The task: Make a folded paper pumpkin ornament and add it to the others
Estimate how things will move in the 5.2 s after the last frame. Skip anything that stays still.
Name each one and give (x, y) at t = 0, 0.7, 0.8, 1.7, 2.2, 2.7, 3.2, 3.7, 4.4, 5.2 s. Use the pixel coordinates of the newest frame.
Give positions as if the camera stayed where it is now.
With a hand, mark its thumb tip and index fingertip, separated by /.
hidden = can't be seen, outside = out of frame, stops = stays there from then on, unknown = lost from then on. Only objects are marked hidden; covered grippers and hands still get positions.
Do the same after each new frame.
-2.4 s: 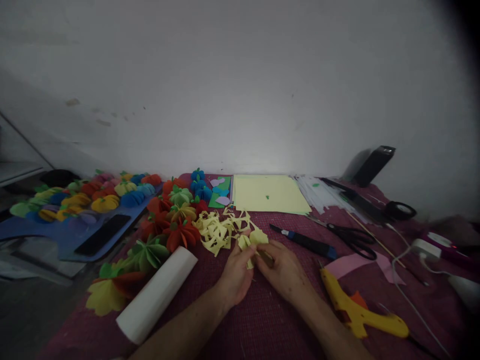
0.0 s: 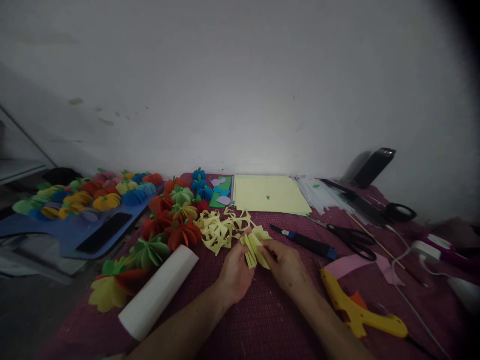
stack of short dome-shaped yellow paper cutouts: (249, 253) (249, 255) (249, 255) (250, 256) (250, 256) (250, 252) (250, 252) (245, 249) (244, 248) (241, 245)
left hand: (252, 247)/(253, 226) (251, 243)/(254, 229) (252, 242)/(254, 230) (252, 245)/(250, 228) (253, 245)/(249, 227) (256, 252)/(253, 227) (253, 243)/(254, 228) (250, 242)/(247, 225) (247, 242)/(250, 231) (243, 237)/(247, 228)
right hand: (263, 248)/(258, 251) (265, 249)/(257, 235) (264, 250)/(253, 243) (264, 247)/(258, 250) (263, 253)/(254, 250) (263, 250)/(261, 255) (265, 247)/(264, 255) (268, 245)/(267, 252) (271, 239)/(270, 247) (270, 240)/(269, 246)

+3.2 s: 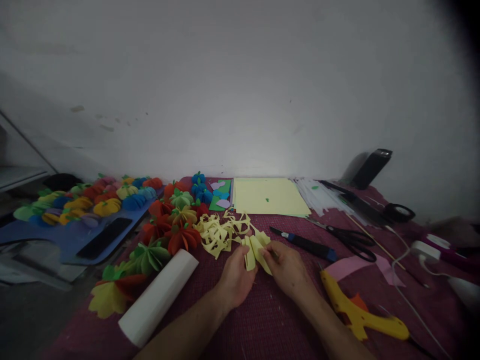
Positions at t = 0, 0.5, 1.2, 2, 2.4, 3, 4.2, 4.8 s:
stack of long rounded yellow paper cutouts: (261, 249) (261, 247) (265, 243) (264, 242) (265, 241) (270, 237) (288, 228) (284, 229)
stack of short dome-shaped yellow paper cutouts: (249, 255) (244, 252) (242, 251) (239, 248) (224, 230) hidden hidden hidden
left hand: (252, 246)/(253, 230) (249, 245)/(247, 228) (246, 245)/(250, 234) (243, 240)/(247, 231) (231, 232)/(233, 232) (242, 270)/(249, 271) (266, 244)/(270, 245) (244, 226)/(248, 228)
right hand: (264, 249)/(264, 258) (267, 247)/(267, 255) (270, 242)/(270, 250) (270, 242)/(268, 249) (272, 242)/(269, 250) (277, 238)/(273, 243) (295, 229)/(289, 232) (291, 231)/(285, 234)

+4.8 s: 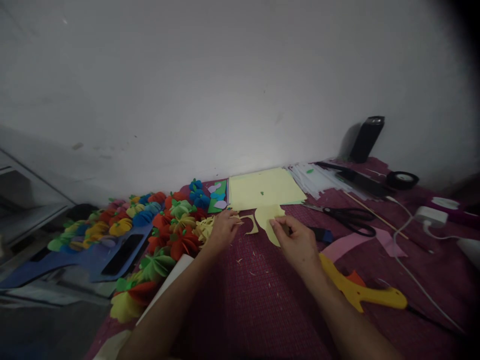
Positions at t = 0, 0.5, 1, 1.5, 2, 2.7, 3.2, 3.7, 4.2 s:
stack of long rounded yellow paper cutouts: (269, 221) (264, 224) (260, 225) (249, 242) (247, 254) (250, 259) (248, 257) (250, 261) (253, 267)
left hand: (238, 224)/(242, 225) (235, 250)/(242, 247) (232, 246)/(232, 234) (243, 234)/(254, 236) (238, 231)/(251, 243) (242, 234)/(264, 238) (238, 233)/(260, 238) (246, 236)/(266, 242) (255, 246)/(266, 262)
right hand: (274, 222)/(272, 225) (269, 225)/(267, 227) (265, 228)/(265, 232) (253, 250)/(249, 251) (248, 268)/(240, 236) (255, 290)/(246, 235) (250, 283)/(247, 237) (254, 284)/(245, 242) (260, 298)/(248, 240)

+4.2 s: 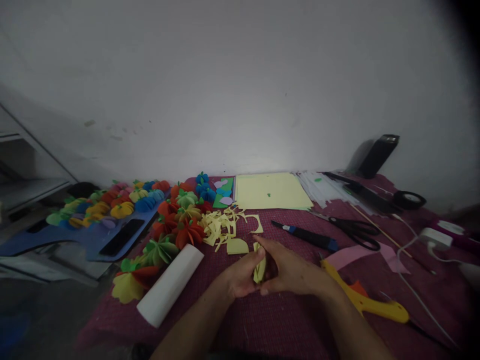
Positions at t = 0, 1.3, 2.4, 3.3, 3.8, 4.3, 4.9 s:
stack of long rounded yellow paper cutouts: (259, 264) (260, 270) (267, 273) (271, 266) (270, 248) (272, 251) (270, 253)
left hand: (264, 244)/(273, 261) (253, 234)/(271, 263) (268, 279)/(281, 269) (277, 252)/(275, 256) (265, 243)/(268, 243) (267, 256)/(272, 254) (264, 254)/(268, 246)
right hand: (265, 295)/(255, 237) (257, 261)/(253, 252) (277, 267)/(263, 249) (274, 254)/(268, 233) (271, 251)/(267, 255) (273, 256)/(268, 255) (277, 252)/(275, 255)

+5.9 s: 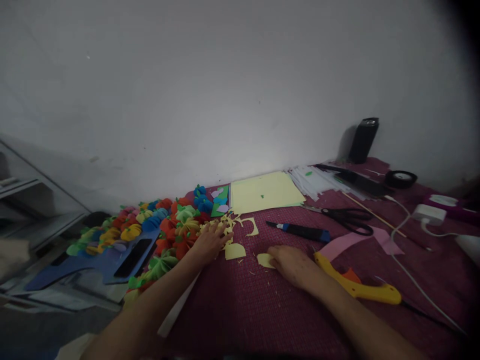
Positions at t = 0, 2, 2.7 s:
bunch of yellow paper scraps: (221, 228) (227, 224) (229, 221)
left hand: (219, 246)/(235, 236) (239, 223)/(236, 216) unknown
right hand: (274, 260)/(272, 264) (271, 264)/(268, 257) (249, 219)/(250, 214)

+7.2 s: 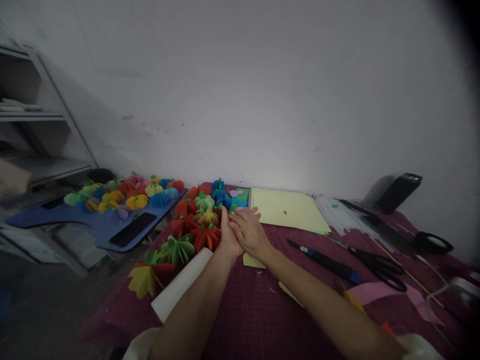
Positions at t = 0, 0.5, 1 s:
bunch of yellow paper scraps: (242, 227) (259, 218) hidden
left hand: (227, 206)/(251, 207) (244, 212)/(260, 217) (245, 211)/(250, 207)
right hand: (231, 224)/(226, 220) (259, 193)/(252, 202) (234, 219)/(231, 207)

